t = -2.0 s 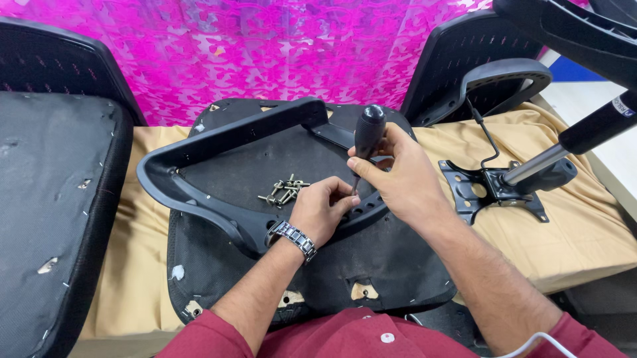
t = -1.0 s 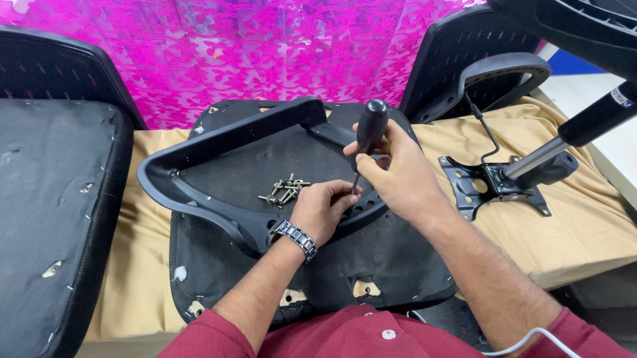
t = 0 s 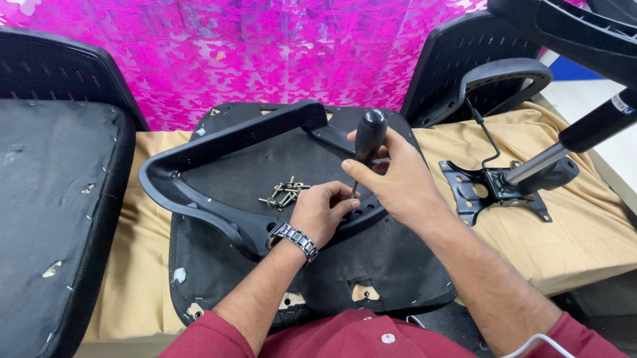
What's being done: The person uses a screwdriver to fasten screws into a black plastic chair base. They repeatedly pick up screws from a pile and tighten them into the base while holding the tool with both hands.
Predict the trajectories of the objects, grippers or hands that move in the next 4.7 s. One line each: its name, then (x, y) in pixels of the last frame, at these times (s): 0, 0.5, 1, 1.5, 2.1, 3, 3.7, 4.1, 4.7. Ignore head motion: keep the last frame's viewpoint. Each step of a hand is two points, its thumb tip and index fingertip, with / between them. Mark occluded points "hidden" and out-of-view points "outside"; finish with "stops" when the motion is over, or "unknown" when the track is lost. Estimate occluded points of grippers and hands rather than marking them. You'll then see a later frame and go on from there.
right hand: (350, 167)/(357, 142) (352, 161)/(361, 137) (353, 159)/(362, 126) (348, 164)/(352, 140) (346, 167)/(355, 138) (351, 166)/(359, 138) (353, 160)/(355, 130) (351, 164)/(355, 147) (359, 160)/(356, 130)

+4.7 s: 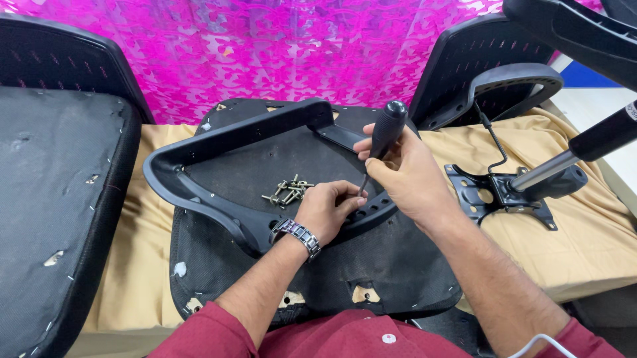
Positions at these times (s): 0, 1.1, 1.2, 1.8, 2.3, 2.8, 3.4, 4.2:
black-handled screwdriver: (383, 137) (377, 138) (380, 135) (372, 139) (373, 147) (372, 138) (376, 140) (382, 144)
right hand: (366, 160)/(365, 130) (359, 162)/(367, 133) (363, 157)/(369, 125) (359, 172)/(368, 144) (354, 170)/(361, 147) (358, 159)/(362, 141) (359, 166)/(367, 146) (361, 167)/(369, 146)

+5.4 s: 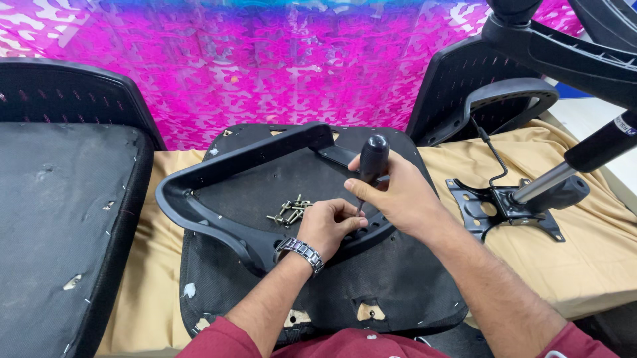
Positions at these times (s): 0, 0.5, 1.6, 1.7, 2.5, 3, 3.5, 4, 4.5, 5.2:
black-handled screwdriver: (371, 166) (380, 161) (414, 147) (412, 153) (394, 171) (394, 174) (393, 179) (394, 179) (389, 182) (385, 180)
left hand: (363, 223)/(358, 220) (363, 225)/(348, 224) (366, 226)/(347, 227) (365, 226)/(347, 226) (341, 217)/(351, 226) stops
right hand: (354, 187)/(359, 172) (362, 174)/(370, 161) (397, 163)/(404, 135) (396, 173)/(402, 144) (379, 191)/(381, 163) (378, 195)/(379, 166) (378, 201)/(376, 172) (378, 201)/(377, 174) (374, 205)/(372, 177) (370, 204)/(368, 174)

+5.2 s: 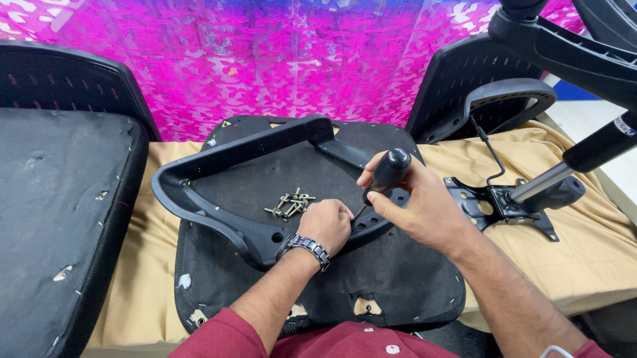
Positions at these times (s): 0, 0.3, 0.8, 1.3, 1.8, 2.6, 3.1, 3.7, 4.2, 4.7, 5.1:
black-handled screwdriver: (386, 175) (384, 172) (386, 170) (386, 167) (381, 167) (388, 162) (384, 160) (405, 164) (425, 161) (434, 173) (419, 186)
left hand: (340, 212)/(349, 221) (338, 213)/(349, 220) (340, 213)/(349, 220) (339, 215)/(349, 219) (342, 215)/(349, 218) (340, 215)/(349, 219) (341, 217)/(348, 220) (343, 216)/(349, 217) (352, 220)/(352, 217) (331, 197)/(329, 198) (313, 198)/(313, 193)
right hand: (371, 200)/(369, 169) (365, 194)/(366, 167) (352, 191)/(369, 164) (357, 189)/(372, 165) (361, 189)/(376, 160) (363, 181)/(379, 156) (364, 183)/(376, 159) (379, 178)/(390, 157) (398, 171)/(413, 148) (408, 175)/(424, 158) (390, 191)/(407, 172)

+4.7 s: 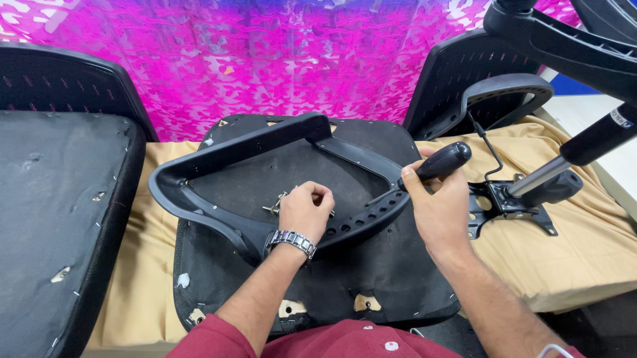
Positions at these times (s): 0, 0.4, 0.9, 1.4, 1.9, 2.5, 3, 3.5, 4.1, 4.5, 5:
black-handled screwdriver: (432, 168) (416, 182) (442, 181) (434, 180) (479, 165) (443, 147) (406, 128) (408, 131) (429, 133) (420, 133) (427, 133)
left hand: (329, 193)/(327, 195) (311, 195)/(311, 189) (325, 199)/(326, 197) (337, 208)/(338, 207) (388, 206)/(387, 202) (412, 206)/(398, 185) (401, 179)/(403, 175) (405, 185)/(404, 185) (417, 187)/(412, 185) (419, 188)/(413, 186) (419, 192)/(412, 188)
right hand: (406, 171)/(422, 153) (388, 186)/(404, 167) (414, 179)/(431, 165) (408, 179)/(421, 166) (452, 164)/(468, 152) (420, 157)/(438, 140) (391, 150)/(401, 136) (392, 150)/(395, 139) (409, 146)/(424, 135) (410, 154)/(417, 137) (412, 156)/(426, 138)

